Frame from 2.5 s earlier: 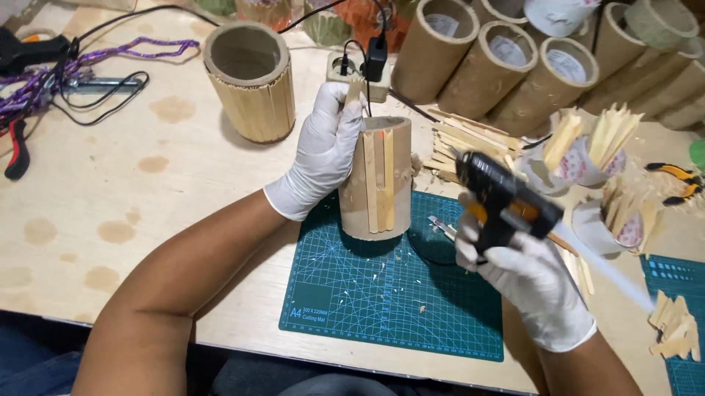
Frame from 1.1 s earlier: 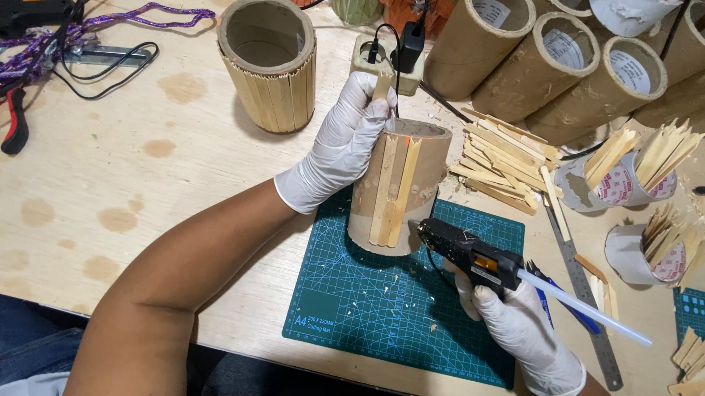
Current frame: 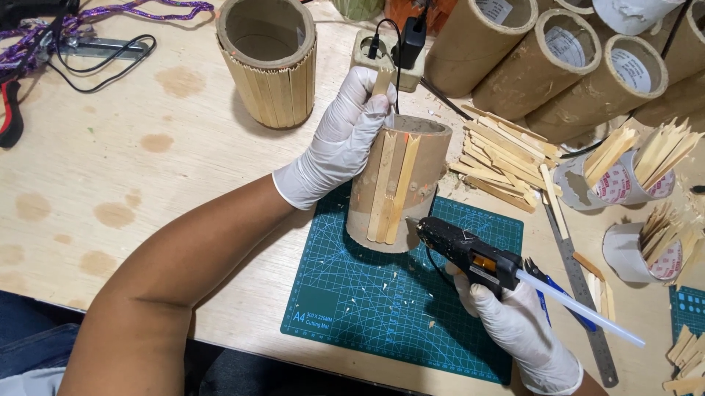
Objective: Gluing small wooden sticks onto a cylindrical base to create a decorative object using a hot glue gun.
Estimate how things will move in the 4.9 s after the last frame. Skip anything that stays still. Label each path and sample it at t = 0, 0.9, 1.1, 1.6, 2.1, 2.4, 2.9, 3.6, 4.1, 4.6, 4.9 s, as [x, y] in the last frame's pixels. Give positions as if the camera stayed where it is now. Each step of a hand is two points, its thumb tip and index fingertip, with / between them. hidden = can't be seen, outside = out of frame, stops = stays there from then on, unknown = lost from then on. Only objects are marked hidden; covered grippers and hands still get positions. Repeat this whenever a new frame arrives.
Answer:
cardboard tube partly covered with sticks: [397, 184] [400, 185] [401, 187] [407, 194] [403, 197] [398, 194] stops
black hot glue gun with orange trigger: [471, 253] [464, 260] [539, 131] [555, 88] [575, 33] stops
short wooden stick piece: [382, 81] [386, 82] [391, 93] [407, 118] [461, 209] [413, 237] [406, 229] stops
left hand: [382, 97]/[399, 91] [386, 98]/[399, 98] [388, 109]/[398, 107] [402, 129]/[410, 118] [417, 138]/[429, 124] [413, 130]/[392, 144] [414, 127]/[392, 142] [412, 118]/[396, 137] stops
right hand: [472, 284]/[461, 253] [482, 301]/[483, 243] [545, 184]/[557, 136] [514, 71]/[514, 31] [476, 211]/[496, 192] [426, 237]/[431, 223] [412, 224]/[422, 204] [406, 244]/[414, 221] [403, 241]/[413, 218] [400, 241]/[409, 219] [400, 242]/[409, 221]

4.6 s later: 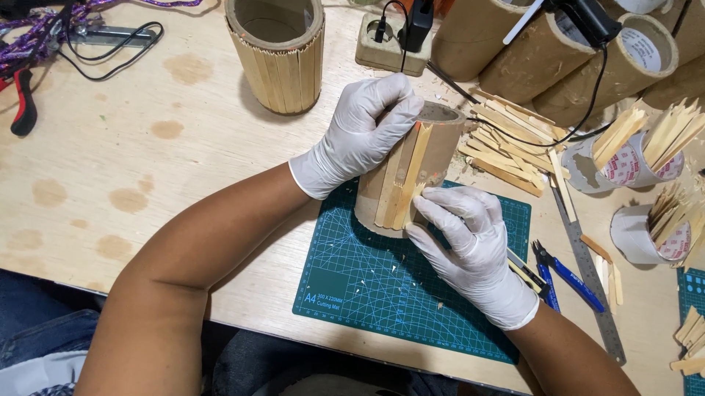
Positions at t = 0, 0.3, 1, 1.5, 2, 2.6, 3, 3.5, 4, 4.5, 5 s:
cardboard tube partly covered with sticks: [408, 171] [408, 171] [406, 171] [409, 172] [408, 147] [389, 157] [383, 152] [407, 163] [412, 171] stops
black hot glue gun with orange trigger: [582, 14] [582, 14] [582, 14] [582, 14] [582, 14] [582, 14] outside [668, 186] [496, 245] [486, 245] [484, 245]
left hand: [421, 98]/[404, 119] [422, 97]/[404, 120] [416, 97]/[399, 118] [422, 100]/[405, 124] [430, 176]/[394, 166] [373, 223]/[339, 100] [384, 222]/[356, 105] [404, 204]/[391, 125] [407, 206]/[392, 138] stops
right hand: [408, 224]/[418, 201] [408, 225]/[417, 203] [409, 224]/[418, 202] [408, 228]/[418, 201] [465, 222]/[462, 209] [629, 60]/[630, 39] outside [588, 213]/[605, 175] [481, 267]/[489, 243] [476, 267]/[480, 241] [474, 267]/[479, 238]

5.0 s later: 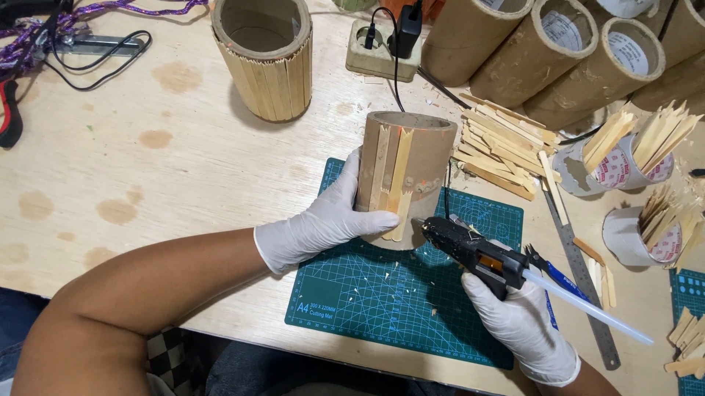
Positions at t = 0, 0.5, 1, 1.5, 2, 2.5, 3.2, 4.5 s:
black hot glue gun with orange trigger: [476, 252] [477, 250] [478, 250] [478, 251] [478, 250] [495, 237] [588, 11] [588, 11]
left hand: [397, 218]/[383, 145] [396, 218]/[384, 146] [397, 218]/[382, 144] [396, 218]/[384, 144] [395, 219]/[383, 144] [398, 216]/[384, 143] [411, 220]/[398, 143] [395, 218]/[382, 142]
right hand: [467, 274]/[472, 244] [468, 273]/[474, 243] [467, 272]/[472, 242] [467, 271]/[472, 242] [466, 271]/[469, 247] [511, 265]/[511, 215] outside [609, 212]/[610, 191]

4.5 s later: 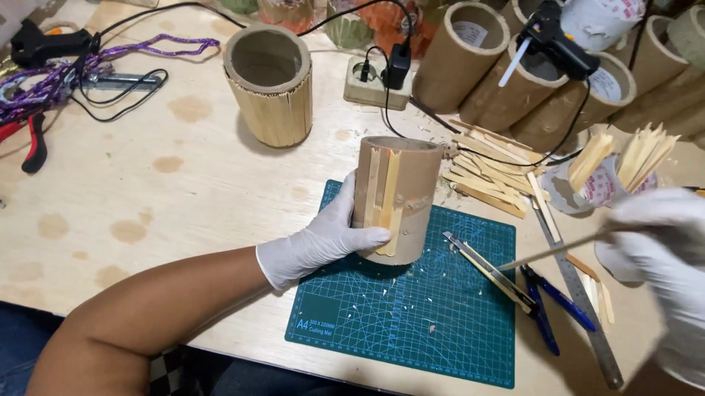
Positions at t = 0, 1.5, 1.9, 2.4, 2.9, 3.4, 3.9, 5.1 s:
long wooden stick: [556, 250] [415, 205] [419, 213] stops
left hand: [392, 236]/[379, 166] [395, 247]/[381, 167] [397, 254]/[386, 173] stops
right hand: [591, 228]/[590, 209] [427, 248]/[430, 219] [415, 247]/[429, 209] [413, 244]/[430, 204] [410, 246]/[427, 205] [408, 247]/[427, 206] stops

